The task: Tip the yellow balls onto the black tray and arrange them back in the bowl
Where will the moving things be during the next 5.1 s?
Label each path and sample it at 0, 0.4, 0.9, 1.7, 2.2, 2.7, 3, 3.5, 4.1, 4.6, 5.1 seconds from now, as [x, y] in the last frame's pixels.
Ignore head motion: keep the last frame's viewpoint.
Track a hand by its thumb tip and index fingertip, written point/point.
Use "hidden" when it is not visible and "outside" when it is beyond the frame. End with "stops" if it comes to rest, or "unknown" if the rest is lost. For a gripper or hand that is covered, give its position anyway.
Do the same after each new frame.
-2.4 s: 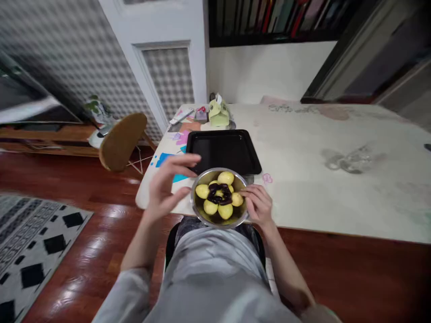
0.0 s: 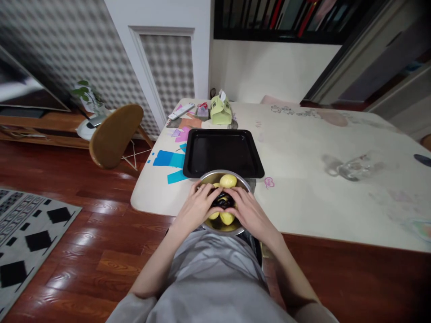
steel bowl: [223, 202] [223, 202] [223, 202] [223, 202] [223, 202] [223, 202] [223, 202] [223, 204] [229, 198] [246, 150] [248, 146]
bunch of dark grapes: [223, 201] [224, 201] [220, 191] [199, 161] [200, 165] stops
yellow ball (peeled potato): [227, 217] [227, 217] [227, 217] [227, 217] [227, 217] [227, 217] [227, 217] [226, 215] [233, 208] [246, 160] [249, 158]
yellow ball (peeled potato): [204, 193] [204, 193] [204, 193] [204, 193] [204, 193] [204, 193] [204, 193] [208, 195] [210, 189] [229, 145] [235, 136]
yellow ball (peeled potato): [213, 214] [213, 214] [213, 214] [213, 214] [213, 214] [213, 214] [213, 214] [212, 210] [217, 205] [235, 157] [238, 156]
yellow ball (peeled potato): hidden hidden hidden [216, 188] [216, 188] [216, 188] [216, 188] [216, 189] [221, 183] [238, 140] hidden
yellow ball (peeled potato): hidden hidden [223, 200] [223, 200] [223, 200] [223, 200] [223, 200] [221, 199] [227, 192] [241, 148] [237, 149]
yellow ball (peeled potato): [228, 181] [228, 181] [228, 181] [228, 181] [228, 181] [228, 181] [228, 181] [226, 182] [232, 176] [247, 134] [246, 144]
yellow ball (peeled potato): hidden hidden hidden [231, 195] [231, 195] [231, 195] [231, 195] [231, 195] [236, 189] [251, 145] [251, 144]
yellow ball (peeled potato): [239, 205] [239, 205] [239, 205] [239, 205] [239, 205] [239, 205] [239, 205] [238, 205] [244, 199] [256, 153] [257, 148]
left hand: [224, 206]/[226, 189] [222, 204]/[224, 192] [217, 196]/[221, 186] [196, 167]/[199, 161] [215, 210]/[222, 196] [215, 206]/[221, 205] [214, 207]/[220, 205] [206, 196]/[210, 194] [194, 168]/[199, 165] [239, 165]/[233, 140] [242, 169]/[232, 141]
right hand: [225, 207]/[220, 190] [224, 205]/[220, 192] [228, 197]/[220, 190] [200, 168]/[195, 162] [204, 166]/[195, 159] [236, 173]/[226, 169] [250, 189]/[248, 178] [243, 197]/[241, 196] [252, 190]/[247, 195] [264, 146]/[258, 147] [264, 144]/[262, 139]

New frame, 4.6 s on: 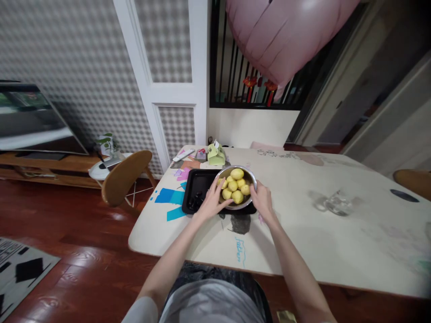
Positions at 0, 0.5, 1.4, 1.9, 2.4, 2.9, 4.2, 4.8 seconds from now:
steel bowl: [236, 188] [238, 184] [242, 179] [242, 177] [243, 176] [244, 177] [225, 242] [225, 242]
yellow ball (peeled potato): [222, 183] [227, 176] [221, 177] [200, 186] stops
yellow ball (peeled potato): [230, 179] hidden hidden hidden hidden hidden [218, 191] [218, 191]
yellow ball (peeled potato): [237, 174] [238, 182] [232, 184] [229, 186] [228, 184] [219, 177] stops
yellow ball (peeled potato): [240, 183] [241, 182] [242, 182] [237, 182] [235, 188] [226, 182] stops
yellow ball (peeled potato): [246, 190] [247, 186] [248, 188] [247, 189] [245, 188] [234, 184] stops
left hand: [232, 201]/[226, 179] [237, 206]/[225, 180] [234, 205]/[224, 181] [235, 205]/[224, 182] [234, 204]/[224, 182] [234, 204]/[225, 182] [206, 237]/[216, 223] [208, 240]/[219, 225]
right hand: [252, 184]/[248, 185] [252, 183]/[250, 179] [253, 183]/[254, 172] [253, 183]/[254, 172] [253, 183]/[254, 171] [255, 182]/[256, 171] [238, 205]/[234, 203] [241, 195]/[236, 188]

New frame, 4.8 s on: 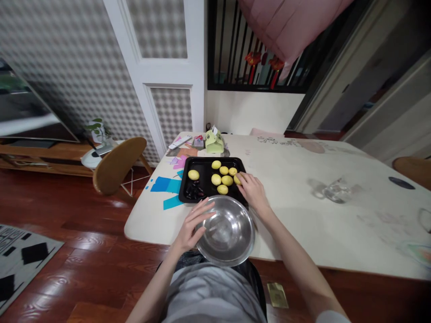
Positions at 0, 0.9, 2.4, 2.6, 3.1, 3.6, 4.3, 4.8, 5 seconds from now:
yellow ball (peeled potato): [238, 179] [227, 219] [226, 217] stops
yellow ball (peeled potato): [194, 175] [194, 175] [198, 173] [212, 193] [216, 214] [214, 216] [215, 222] stops
left hand: [205, 229]/[217, 214] [206, 229]/[217, 214] [199, 175]/[203, 168] [213, 198]/[215, 188] [217, 219]/[222, 210] [216, 220]/[222, 208] [218, 229]/[225, 214] [217, 229]/[230, 216] [218, 229]/[229, 216]
right hand: [239, 184]/[235, 176] [234, 222]/[221, 215] [233, 231]/[224, 216] [233, 232]/[224, 216] [234, 231]/[225, 216] [234, 231]/[224, 215] [234, 231]/[224, 213] [233, 231]/[224, 212] [234, 229]/[227, 209]

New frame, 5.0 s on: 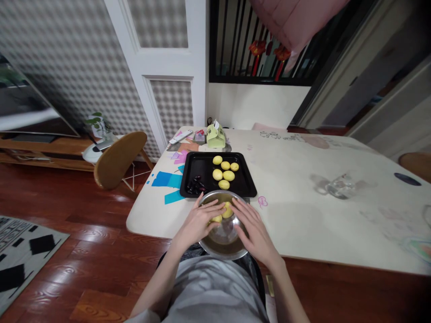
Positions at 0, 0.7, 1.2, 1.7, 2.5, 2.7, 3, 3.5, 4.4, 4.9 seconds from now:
yellow ball (peeled potato): [217, 216] [217, 216] [217, 216] [217, 216] [217, 216] [217, 216] [217, 216] [217, 214] [218, 220] [218, 227]
yellow ball (peeled potato): [224, 185] [224, 185] [223, 184] [231, 186] [235, 218] [234, 219] [233, 219] [233, 222] [230, 232] [230, 232]
right hand: [235, 224]/[228, 204] [239, 214]/[231, 200] [229, 185]/[219, 183] [233, 189]/[226, 184] [239, 223]/[227, 217] [238, 223]/[227, 215] [234, 226]/[226, 215] [241, 227]/[228, 216] [246, 227]/[231, 222] [245, 226]/[231, 222]

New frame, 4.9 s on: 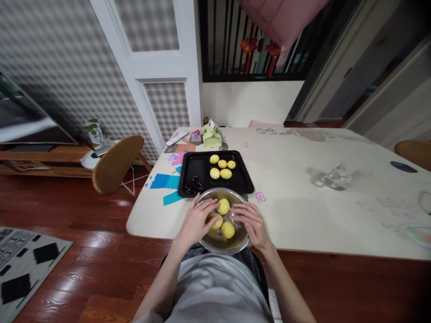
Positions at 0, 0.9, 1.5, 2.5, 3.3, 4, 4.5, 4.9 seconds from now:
yellow ball (peeled potato): [215, 173] [215, 173] [215, 174] [215, 188] [212, 209] stops
left hand: [219, 217]/[223, 205] [220, 216]/[223, 205] [213, 183]/[217, 174] [217, 191]/[222, 183] [214, 217]/[219, 205] [217, 221]/[225, 213] [213, 207]/[221, 196] [220, 176]/[227, 171]

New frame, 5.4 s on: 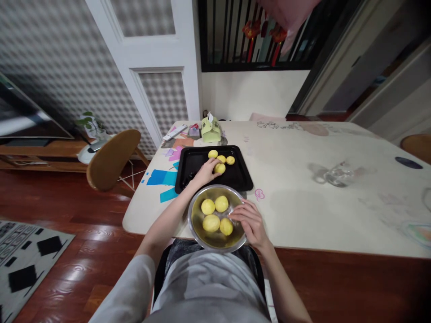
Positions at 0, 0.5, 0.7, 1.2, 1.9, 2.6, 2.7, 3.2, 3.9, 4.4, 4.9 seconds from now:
yellow ball (peeled potato): [220, 169] [230, 200] [229, 213] [230, 216] [231, 214] [229, 214] [229, 214] [229, 213] [228, 213] [230, 214] [232, 212]
left hand: [221, 174]/[224, 164] [229, 206]/[236, 195] [227, 220]/[235, 208] [230, 222]/[238, 205] [225, 216]/[232, 204] [219, 207]/[225, 199] [218, 206]/[225, 199] [216, 204]/[221, 199] [215, 203]/[218, 201] [215, 173]/[221, 161] [220, 165]/[227, 158]
right hand: [241, 221]/[228, 218] [240, 220]/[229, 219] [242, 220]/[234, 222] [245, 219]/[239, 225] [244, 221]/[235, 218] [242, 221]/[230, 215] stops

